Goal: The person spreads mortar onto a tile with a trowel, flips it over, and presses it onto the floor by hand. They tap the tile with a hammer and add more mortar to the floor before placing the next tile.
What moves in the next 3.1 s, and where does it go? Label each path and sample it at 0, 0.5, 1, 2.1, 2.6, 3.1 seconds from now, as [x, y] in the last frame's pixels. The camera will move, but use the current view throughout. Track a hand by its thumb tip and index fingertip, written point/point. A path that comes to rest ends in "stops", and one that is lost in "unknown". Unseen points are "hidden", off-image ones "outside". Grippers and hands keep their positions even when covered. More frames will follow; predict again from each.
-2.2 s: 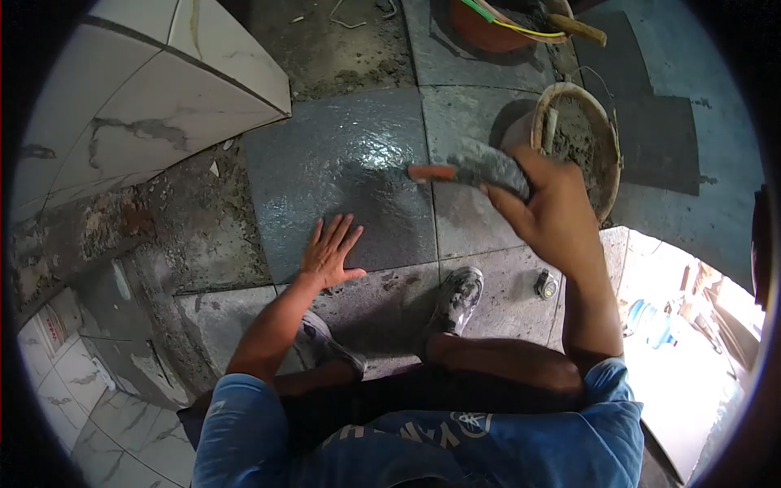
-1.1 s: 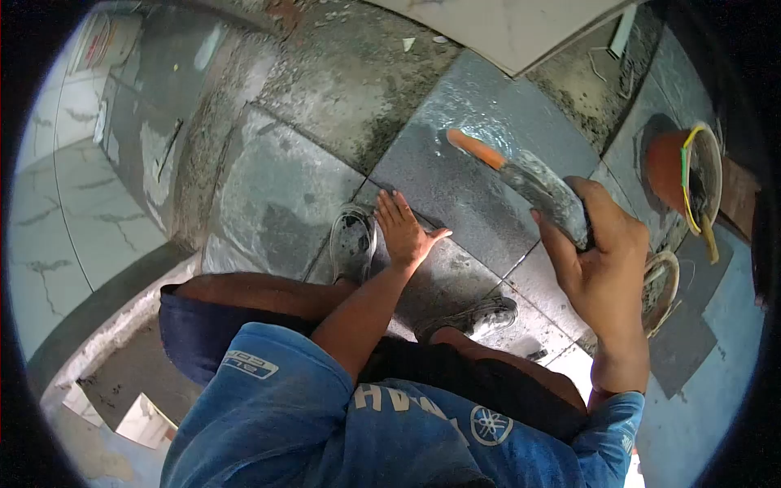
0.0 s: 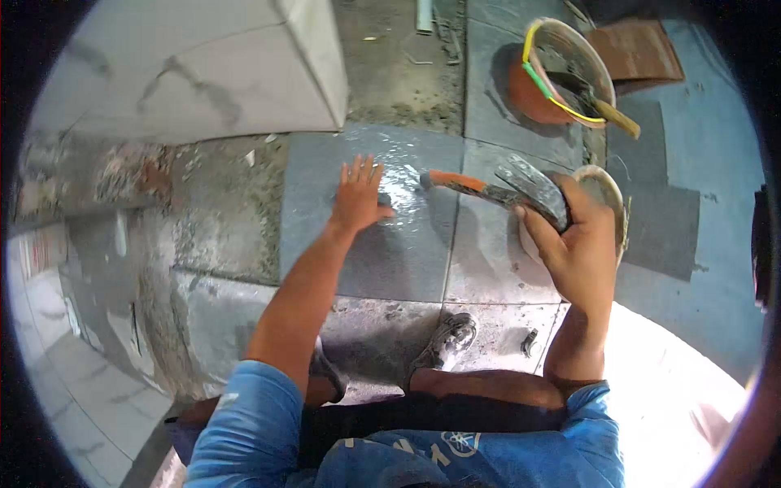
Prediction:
claw hammer with orange handle: [494, 192] [567, 210] [571, 244] [536, 263] [547, 270] [682, 223]
left hand: [390, 211]/[374, 161] [451, 194]/[464, 142] [441, 297]/[455, 242] [412, 299]/[395, 254] [405, 281]/[389, 235] [425, 238]/[392, 203]
right hand: [527, 214]/[537, 194] [585, 233]/[592, 221] [586, 264]/[600, 242] [553, 279]/[568, 253] [571, 283]/[582, 258] [756, 224]/[752, 217]

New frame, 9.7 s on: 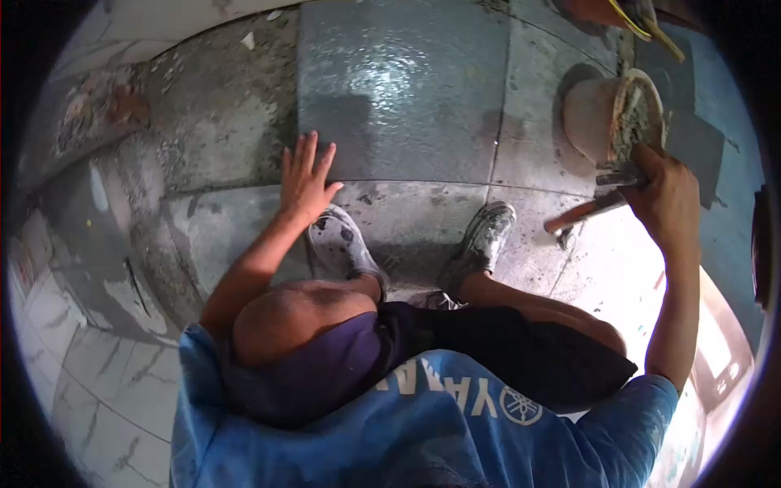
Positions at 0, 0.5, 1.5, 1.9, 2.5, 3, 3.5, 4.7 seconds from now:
claw hammer with orange handle: [598, 205] [544, 216] [540, 205] stops
left hand: [338, 184]/[334, 143] [263, 182]/[257, 167] [368, 117]/[358, 66] [367, 116]/[358, 64] [369, 118]/[355, 69] [369, 180]/[383, 148] [377, 179]/[386, 167] [374, 181]/[385, 167]
right hand: [633, 184]/[638, 167] [538, 187]/[540, 175] [444, 53]/[475, 33] [433, 60]/[462, 36] [418, 46]/[445, 20] [499, 160]/[511, 153] [495, 187]/[497, 176] [489, 170]/[484, 157]

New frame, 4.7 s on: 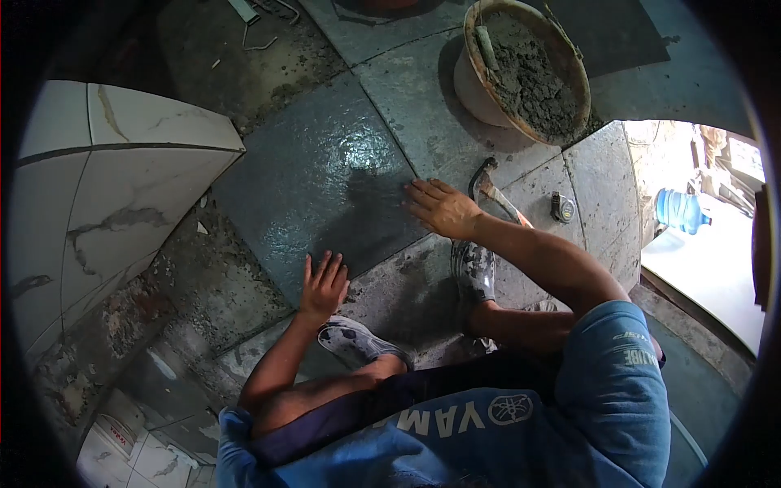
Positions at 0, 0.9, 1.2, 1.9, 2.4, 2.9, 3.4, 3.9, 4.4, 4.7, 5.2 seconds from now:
left hand: [344, 283]/[343, 270] [347, 319]/[329, 299] [346, 317]/[328, 299] [299, 324]/[296, 313] [306, 311]/[293, 300] [309, 309]/[294, 299] [337, 291]/[313, 237] [342, 287]/[318, 229] stops
right hand: [423, 220]/[413, 210] [442, 266]/[431, 241] [451, 251]/[444, 226] [438, 250]/[437, 231] [361, 241]/[343, 209] unknown

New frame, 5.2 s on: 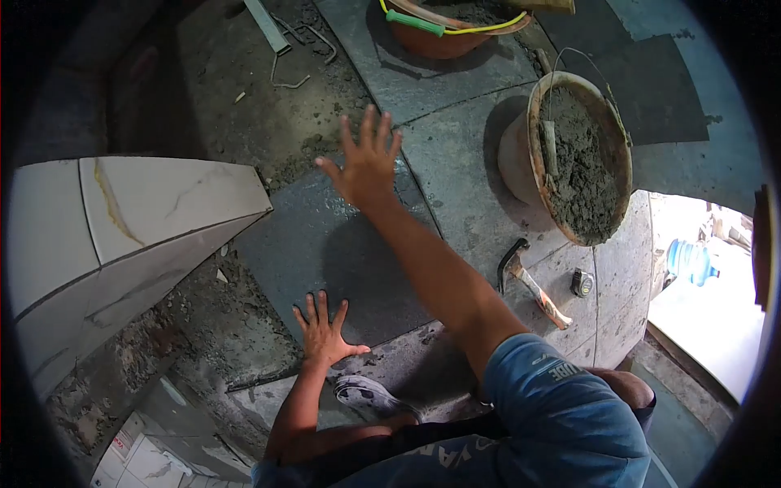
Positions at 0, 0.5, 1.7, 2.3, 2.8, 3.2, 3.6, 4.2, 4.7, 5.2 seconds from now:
trowel with wooden handle: [525, 2] [525, 2] [525, 2] [525, 2] [525, 2] [525, 2] outside [516, 50] [454, 278] [278, 357]
left hand: [365, 353]/[345, 299] [365, 355]/[346, 299] [361, 362]/[336, 344] [361, 371]/[338, 362] [358, 376]/[338, 365] [356, 377]/[336, 367] [351, 400]/[329, 391] [336, 388]/[314, 380] [304, 392]/[288, 389] [294, 406]/[284, 401]
right hand: [323, 159]/[350, 119] [348, 154]/[369, 131] [532, 311]/[532, 298] [543, 318]/[535, 293] [523, 319]/[520, 297] [597, 166]/[610, 157] outside [582, 113]/[580, 88] [495, 370]/[492, 322] [286, 399]/[294, 393]

